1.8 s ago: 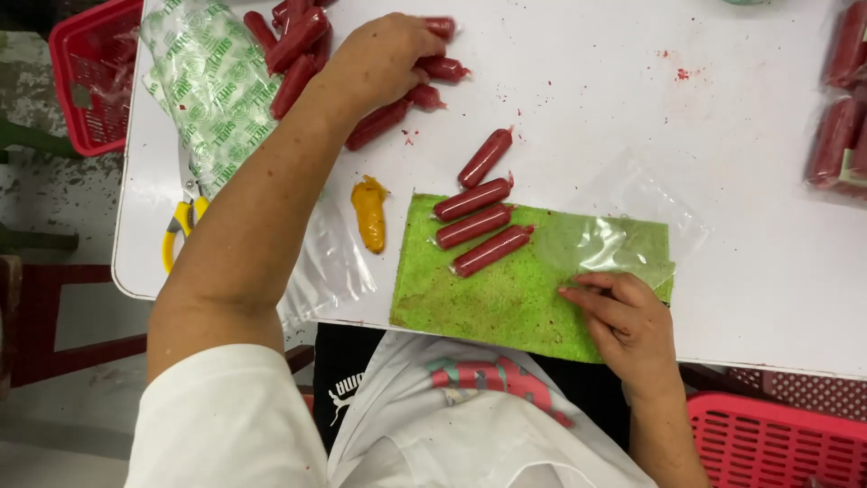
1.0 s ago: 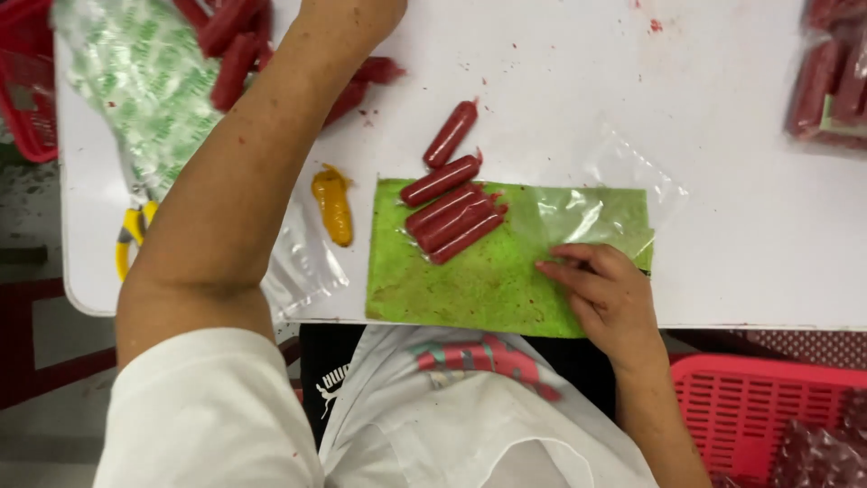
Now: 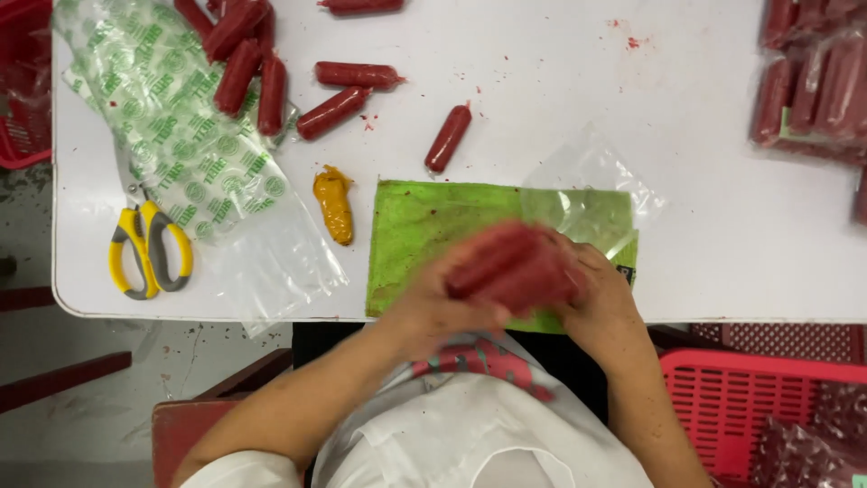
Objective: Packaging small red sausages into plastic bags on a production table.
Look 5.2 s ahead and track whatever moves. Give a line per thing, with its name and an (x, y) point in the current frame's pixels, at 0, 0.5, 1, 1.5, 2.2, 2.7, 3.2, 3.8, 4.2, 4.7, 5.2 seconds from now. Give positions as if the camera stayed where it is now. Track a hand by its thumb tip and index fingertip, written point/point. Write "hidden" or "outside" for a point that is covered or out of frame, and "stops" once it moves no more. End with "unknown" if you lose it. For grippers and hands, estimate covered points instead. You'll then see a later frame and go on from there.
clear plastic bag: (589, 206) (569, 232) (568, 232) (565, 230) (573, 230) (581, 226) (548, 243) (530, 227) (524, 216) (490, 233) (492, 230)
bunch of red sausages: (512, 268) (531, 286) (497, 261) (479, 259) (518, 248) (531, 244) (528, 261) (521, 253) (522, 221) (495, 239) (491, 236)
left hand: (508, 317)/(508, 220) (512, 320)/(545, 258) (511, 298)/(518, 229) (507, 289)/(491, 222) (524, 287)/(518, 226) (536, 287)/(526, 224) (481, 316)/(503, 265) (490, 304)/(507, 266) (528, 254)/(509, 215) (426, 306)/(426, 277) (426, 313)/(423, 280)
right hand: (539, 284)/(536, 253) (586, 307)/(544, 257) (560, 303)/(513, 249) (522, 289)/(498, 243) (520, 294)/(512, 244) (524, 287)/(521, 243) (495, 313)/(473, 259) (471, 313)/(441, 260) (449, 348)/(423, 342) (532, 229)/(522, 210) (535, 226)/(527, 209)

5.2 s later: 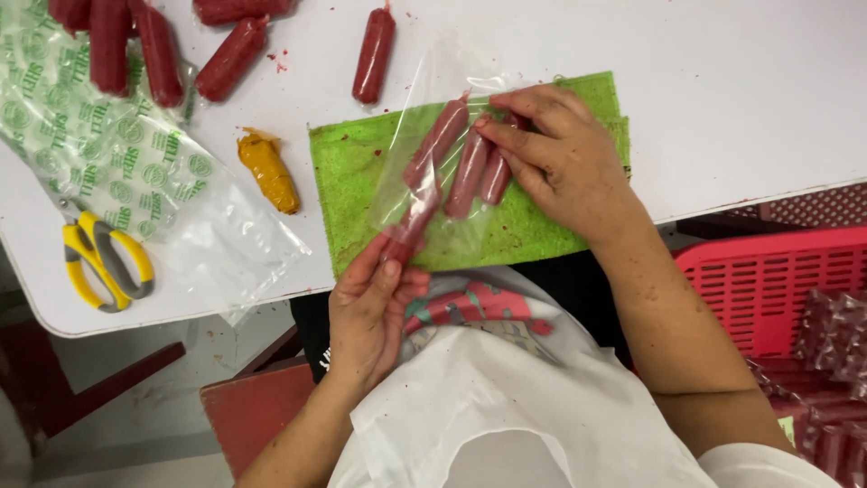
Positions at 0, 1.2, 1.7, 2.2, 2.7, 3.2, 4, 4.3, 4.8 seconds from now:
clear plastic bag: (444, 160) (485, 138) (464, 142) (469, 134) (489, 106) (486, 95) (467, 124) (461, 119) (478, 114)
bunch of red sausages: (454, 165) (495, 132) (485, 129) (480, 124) (494, 96) (489, 81) (468, 106) (458, 96) (481, 94)
small red sausage: (244, 7) (244, 7) (255, 29) (458, 158) hidden hidden hidden hidden hidden
left hand: (397, 269)/(388, 233) (310, 168)/(345, 143) (251, 52)/(247, 59) (462, 188)/(455, 196) (477, 165)/(482, 153) (426, 199)/(416, 195) (486, 192)/(479, 145) (484, 179)/(471, 141) (534, 171)/(491, 110)
right hand: (496, 143)/(479, 124) (490, 136)/(462, 90) (492, 130)/(480, 57) (519, 117)/(491, 48) (496, 23)/outside (461, 176)/(432, 124) (522, 224)/(501, 223) (527, 212)/(507, 211) (499, 220)/(491, 220)

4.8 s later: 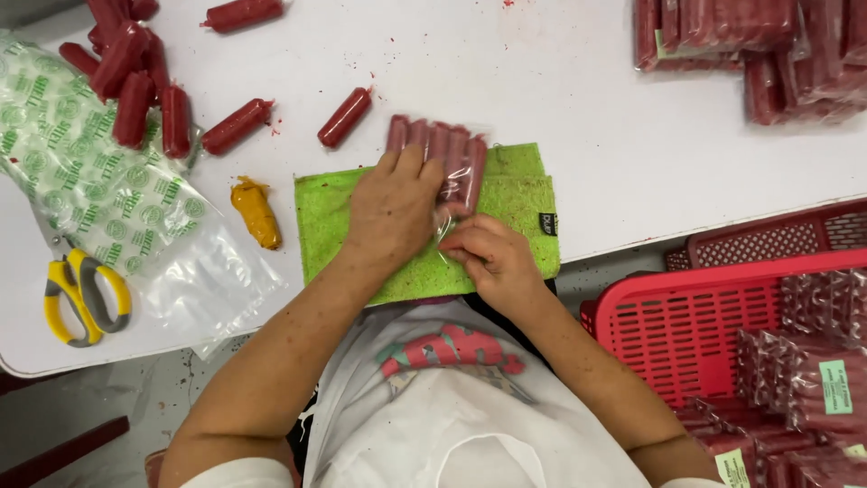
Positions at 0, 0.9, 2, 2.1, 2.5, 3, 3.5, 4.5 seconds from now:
clear plastic bag: (433, 174) (458, 197) (463, 222) (463, 222) (463, 222) (457, 203) (465, 208) (476, 207)
bunch of red sausages: (436, 159) (482, 191) (494, 228) (494, 228) (494, 228) (484, 204) (485, 208) (496, 208)
pale green paper label: hidden hidden hidden hidden (383, 139) (415, 200) (478, 200) hidden
left hand: (472, 209)/(435, 162) (445, 235)/(383, 145) (334, 163)/(340, 141) (327, 156)/(329, 133) (357, 143)/(344, 132) (405, 204)/(400, 206) (414, 184)/(424, 196) (442, 221)/(452, 203)
right hand: (446, 248)/(439, 247) (415, 269)/(426, 184) outside unknown

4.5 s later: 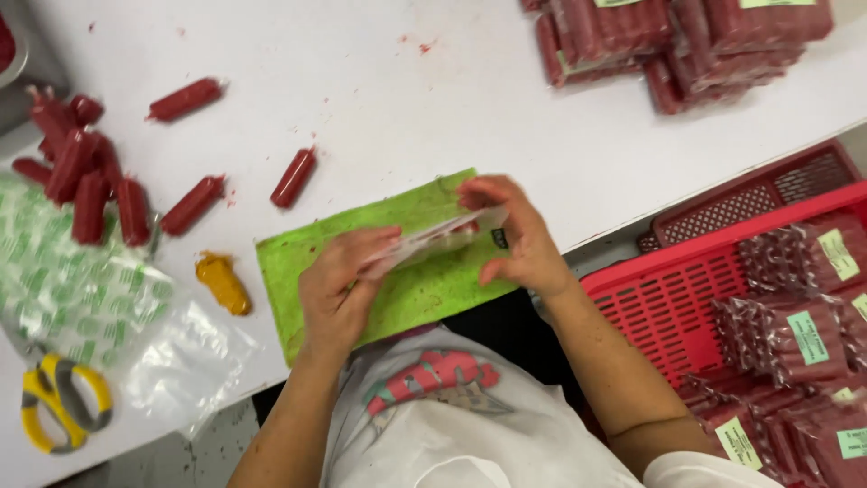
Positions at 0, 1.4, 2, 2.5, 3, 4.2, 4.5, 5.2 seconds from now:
clear plastic bag: (433, 237) (584, 71) outside hidden hidden hidden hidden hidden
bunch of red sausages: (454, 233) (585, 73) outside hidden hidden hidden hidden hidden
pale green paper label: hidden (569, 71) outside hidden hidden hidden hidden hidden
clear plastic bag: hidden hidden hidden (163, 371) (249, 377) (412, 216) (407, 208) (422, 203)
small red sausage: (192, 205) (192, 205) (192, 205) (192, 205) (192, 205) (210, 187) (343, 210) hidden
left hand: (392, 262)/(398, 243) (412, 259)/(412, 222) (410, 256)/(415, 231) (231, 330)/(234, 302) (232, 387)/(251, 379) (208, 199)/(183, 160) (345, 231)/(323, 196) (308, 223)/(302, 210)
right hand: (478, 273)/(465, 191) (598, 48)/outside outside (432, 215)/(407, 206) (293, 418)/(228, 341) (405, 273)/(405, 261) (411, 257)/(412, 249) (451, 272)/(410, 261)

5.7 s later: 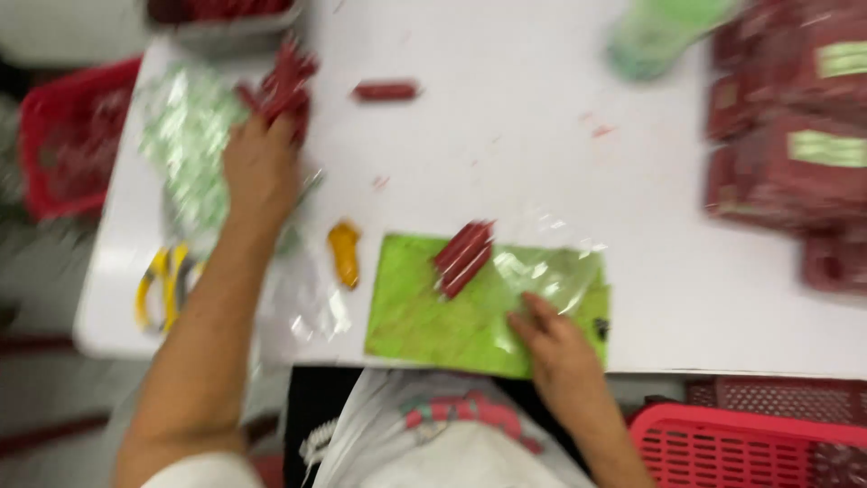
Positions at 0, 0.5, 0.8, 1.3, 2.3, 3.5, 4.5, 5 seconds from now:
clear plastic bag: (546, 282) (551, 275) (547, 279) (530, 286) (531, 302) (467, 288) (453, 288) (441, 293)
bunch of red sausages: (463, 258) (481, 247) (435, 224) (489, 349) (487, 314) (476, 283) (472, 277) (465, 288)
left hand: (296, 145)/(294, 125) (485, 278)/(502, 250) (440, 271)/(458, 228) (486, 395)/(501, 325) (477, 364)/(501, 296) (453, 300)/(466, 274) (460, 334)/(475, 298) (332, 147)/(328, 138)
right hand: (528, 340)/(511, 315) (525, 336)/(516, 318) (531, 346)/(518, 315) (504, 359)/(493, 326) (491, 356)/(470, 300) (488, 294)/(488, 266) (502, 285)/(496, 254) (490, 284)/(497, 240)

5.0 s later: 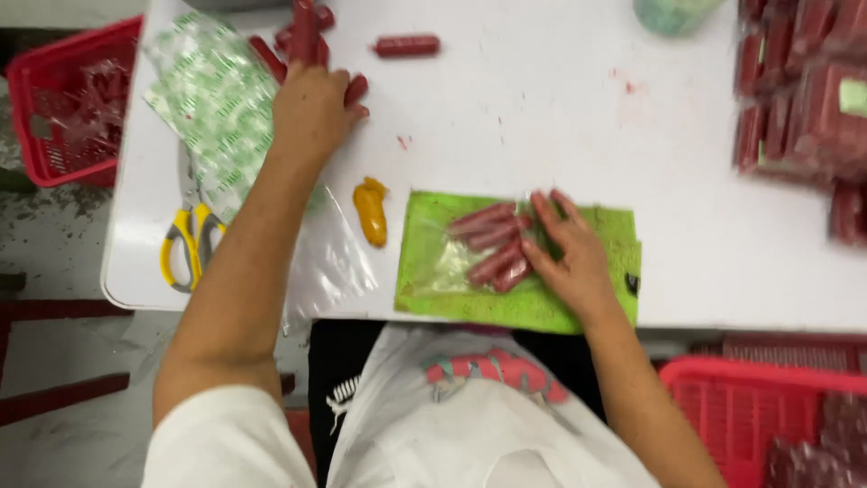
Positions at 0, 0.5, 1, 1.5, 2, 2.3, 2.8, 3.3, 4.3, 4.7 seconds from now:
clear plastic bag: (474, 248) (478, 249) (499, 249) (526, 240) (536, 234) (541, 251) (542, 261) (518, 254) (533, 251) (521, 261)
bunch of red sausages: (496, 244) (497, 243) (503, 241) (533, 235) (545, 230) (551, 246) (550, 258) (529, 253) (542, 229) (526, 245)
small red sausage: (349, 92) (380, 275) (481, 257) (513, 248) hidden hidden hidden (502, 269) hidden hidden
left hand: (355, 97)/(349, 87) (372, 280)/(362, 258) (472, 279)/(479, 262) (504, 262)/(510, 257) (531, 282)/(538, 238) (518, 289)/(550, 254) (504, 295)/(547, 266) (493, 304)/(464, 292) (472, 267)/(462, 271) (482, 333)/(468, 330)
right hand: (526, 237)/(532, 192) (537, 245)/(546, 205) (545, 254)/(543, 202) (575, 208)/(546, 162) (588, 212)/(587, 198) (590, 215)/(581, 242) (585, 240)/(557, 226) (607, 231)/(572, 191) (540, 311)/(538, 224) (490, 306)/(482, 282)

